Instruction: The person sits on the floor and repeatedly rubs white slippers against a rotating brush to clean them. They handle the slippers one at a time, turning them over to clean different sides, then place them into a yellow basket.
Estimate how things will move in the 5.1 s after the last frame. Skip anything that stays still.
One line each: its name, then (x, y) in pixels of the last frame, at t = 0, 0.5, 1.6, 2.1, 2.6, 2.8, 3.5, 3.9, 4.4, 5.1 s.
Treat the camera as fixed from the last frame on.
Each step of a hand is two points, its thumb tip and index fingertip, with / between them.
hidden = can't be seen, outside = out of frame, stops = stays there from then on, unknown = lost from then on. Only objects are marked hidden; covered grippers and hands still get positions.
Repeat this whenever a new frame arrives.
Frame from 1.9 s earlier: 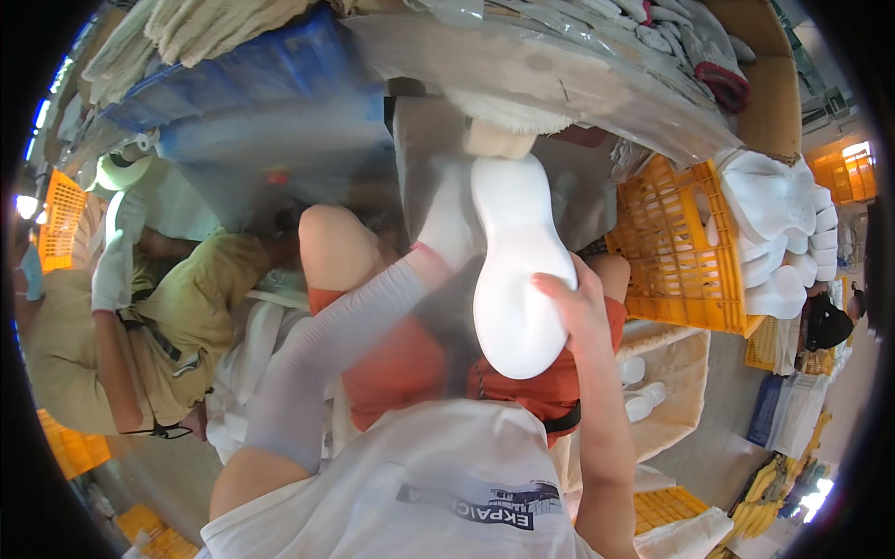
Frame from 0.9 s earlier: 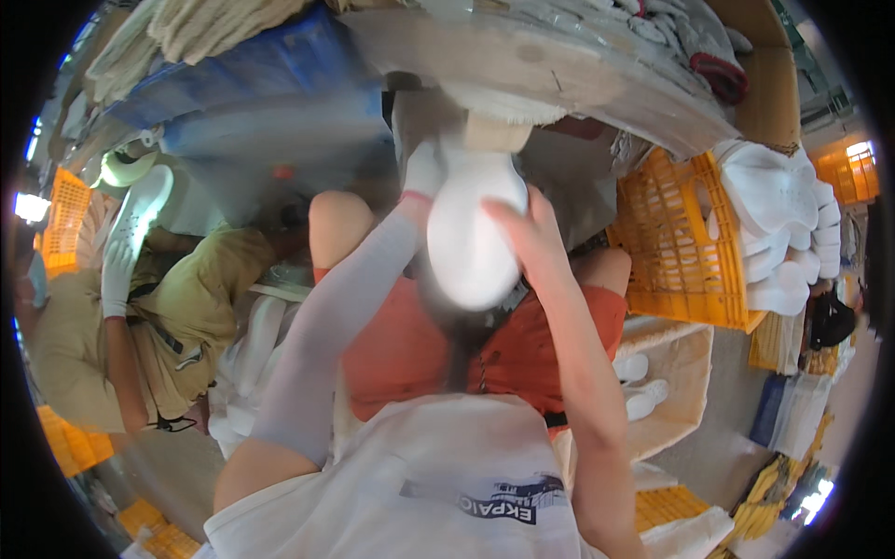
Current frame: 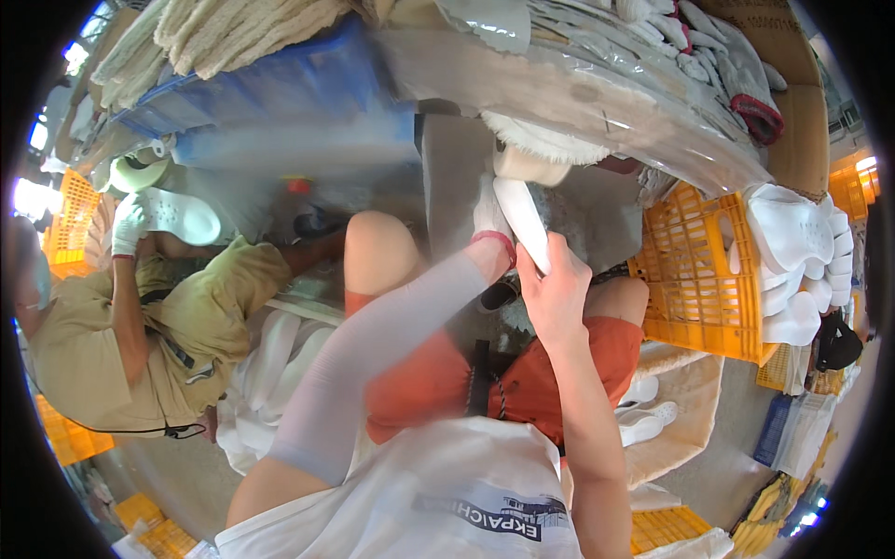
white slipper: (522, 221) (558, 235) (528, 234) (808, 329) (598, 233) (589, 206) (554, 202) (589, 228) (551, 200) (539, 251)
left hand: (495, 177)/(527, 190) (530, 194)/(559, 214) (526, 208)/(523, 192) (716, 375)/(726, 290) (561, 222)/(572, 206) (558, 183)/(573, 174) (533, 209)/(521, 191) (556, 178)/(560, 180) (503, 187)/(490, 183) (543, 221)/(541, 224)
right hand: (519, 236)/(538, 243) (565, 274)/(578, 267) (527, 282)/(543, 281) (772, 353)/(793, 341) (614, 297)/(658, 260) (604, 247)/(638, 225) (585, 194)/(586, 195) (581, 262)/(637, 226) (593, 215)/(594, 191) (556, 212)/(574, 189)

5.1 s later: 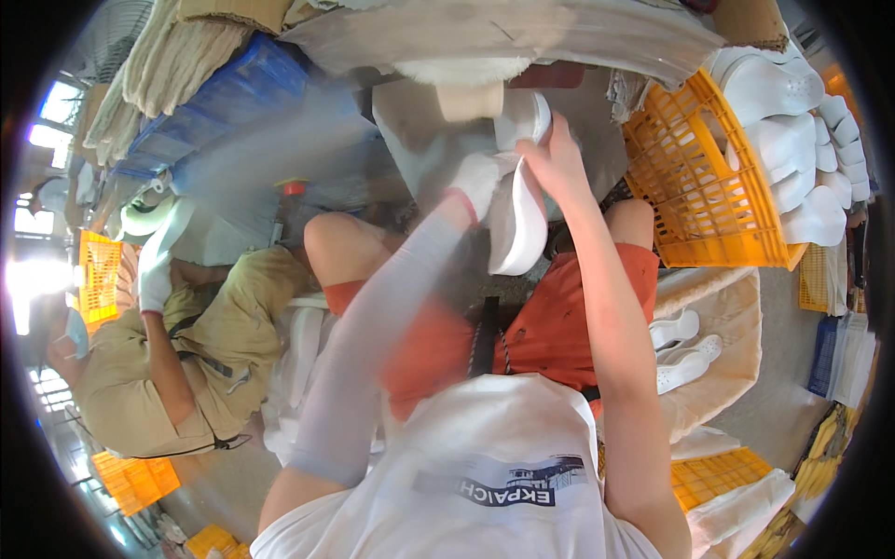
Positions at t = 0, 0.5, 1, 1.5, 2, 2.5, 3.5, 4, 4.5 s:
white slipper: (522, 189) (532, 177) (550, 174) (577, 133) (564, 133) (540, 174) (546, 167) (495, 174) (484, 145)
left hand: (519, 159)/(521, 164) (520, 175)/(528, 168) (548, 188)/(554, 176) (534, 118)/(547, 120) (528, 120)/(552, 116) (534, 156)/(535, 161) (517, 143)/(535, 138) (467, 132)/(470, 143) (463, 118)/(493, 131)
right hand: (522, 145)/(540, 120) (519, 227)/(550, 181) (534, 246)/(572, 199) (591, 166)/(627, 133) (578, 157)/(604, 126) (547, 245)/(590, 186) (532, 219)/(574, 172) (483, 204)/(503, 190) (495, 178)/(517, 158)

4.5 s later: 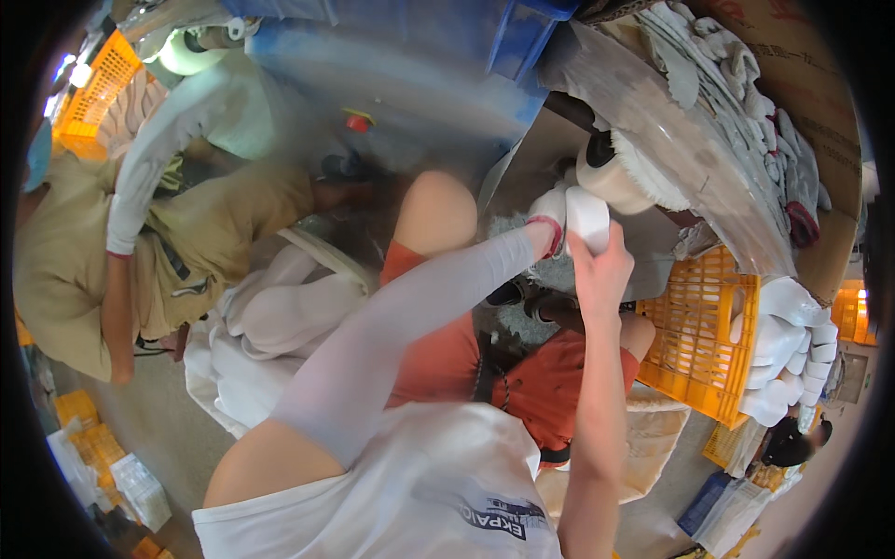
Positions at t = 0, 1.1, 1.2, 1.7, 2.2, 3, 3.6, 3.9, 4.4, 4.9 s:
white slipper: (586, 219) (574, 220) (569, 208) (564, 298) (534, 267) (542, 235) (621, 442) stops
white slipper: (768, 402) (768, 402) (768, 402) (768, 402) (768, 402) (768, 402) (783, 395) (761, 417) (552, 278) (545, 275)
left hand: (568, 175)/(580, 200) (566, 182)/(577, 196) (566, 192)/(578, 206) (553, 171)/(566, 189) (578, 213)/(586, 215) (569, 168)/(612, 199) (672, 371)/(668, 371) (705, 302)/(703, 310) (540, 169)/(562, 172) (534, 172)/(565, 180)
right hand: (574, 249)/(596, 242) (581, 240)/(596, 236) (578, 223)/(594, 223) (585, 300)/(591, 255) (595, 329)/(604, 300) (590, 259)/(592, 243) (788, 401)/(795, 411) (775, 453)/(801, 435) (587, 251)/(591, 240) (581, 279)/(587, 257)

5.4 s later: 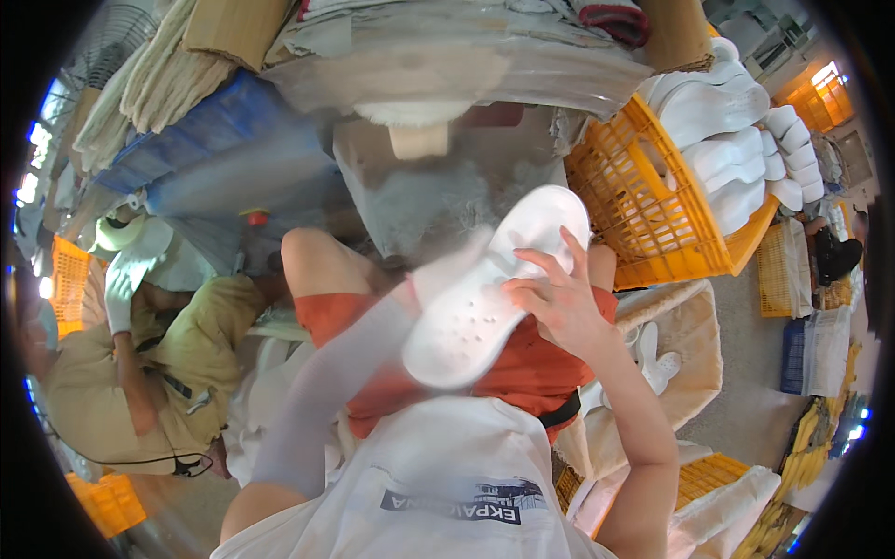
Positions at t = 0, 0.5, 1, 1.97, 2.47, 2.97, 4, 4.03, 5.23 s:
white slipper: (495, 286) (514, 183) (524, 182) (465, 179) (510, 184) (468, 176) (473, 203) (474, 206) (479, 227)
left hand: (487, 239)/(519, 253) (492, 162)/(505, 156) (490, 164)/(506, 157) (457, 192)/(443, 171) (473, 146)/(483, 151) (427, 166)/(424, 176) (462, 190)/(465, 185) (462, 189)/(467, 186) (476, 224)/(487, 213)
right hand: (538, 294)/(520, 290) (529, 223)/(572, 180) (534, 210)/(569, 176) (491, 160)/(498, 158) (499, 214)/(539, 169) (499, 176)/(498, 147) (460, 176)/(485, 156) (461, 182)/(484, 161) (463, 240)/(506, 209)

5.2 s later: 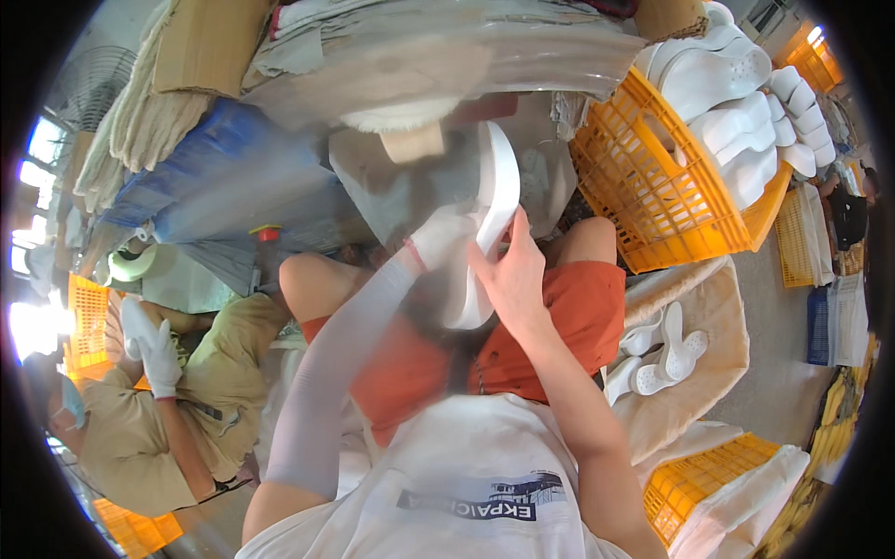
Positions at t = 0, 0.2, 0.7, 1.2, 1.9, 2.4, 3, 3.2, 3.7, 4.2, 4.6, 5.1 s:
white slipper: (488, 224) (504, 219) (542, 176) (510, 163) (515, 196) (502, 173) (506, 183) (507, 226) (523, 220) (511, 248) (509, 229) (465, 232)
left hand: (484, 220)/(495, 208) (495, 219)/(506, 208) (511, 160)/(531, 161) (482, 147)/(502, 144) (425, 166)/(452, 167) (430, 165)/(458, 173) (426, 157)/(453, 158) (434, 172)/(459, 169) (422, 194)/(440, 188) (400, 175)/(418, 170) (404, 164)/(416, 161) (379, 164)/(409, 155)
right hand: (471, 239)/(513, 203) (480, 257)/(527, 213) (550, 212)/(571, 166) (517, 175)/(534, 138) (428, 237)/(446, 216) (435, 212)/(457, 193) (451, 226)/(459, 205) (455, 259)/(461, 233) (423, 204)/(444, 180) (490, 270)/(489, 230) (496, 225)/(507, 205) (440, 220)/(449, 198)

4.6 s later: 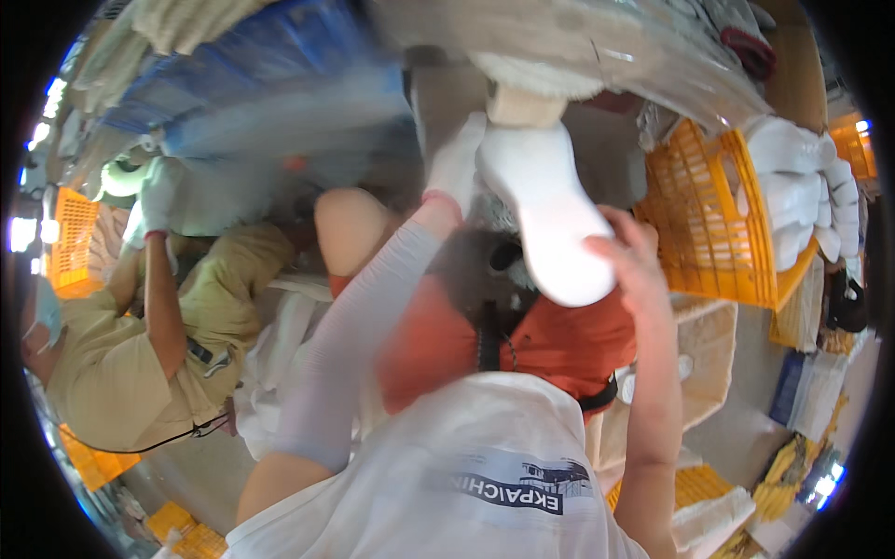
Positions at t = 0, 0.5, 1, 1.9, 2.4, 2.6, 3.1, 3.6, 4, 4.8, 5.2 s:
white slipper: (548, 212) (504, 204) (564, 269) (670, 395) stops
stack of white slippers: (842, 207) (842, 207) (842, 207) (851, 201) hidden (853, 207) (837, 208) (834, 213) (814, 179) (836, 196) (853, 208)
white slipper: hidden hidden hidden hidden hidden hidden hidden (832, 212) (851, 240) (851, 240) (846, 233)
left hand: (487, 123)/(493, 123) (451, 114)/(484, 113) (529, 156)/(552, 168) (650, 202)/(636, 207) (753, 201)/(744, 193) (811, 180)/(799, 160) (837, 234)/(822, 160) (838, 236)/(832, 152) (820, 200)/(804, 143) (823, 259)/(851, 216) (845, 254)/(866, 214)
right hand: (578, 218)/(583, 198) (521, 197)/(528, 173) (638, 325)/(639, 283) (834, 202)/(856, 196) unknown

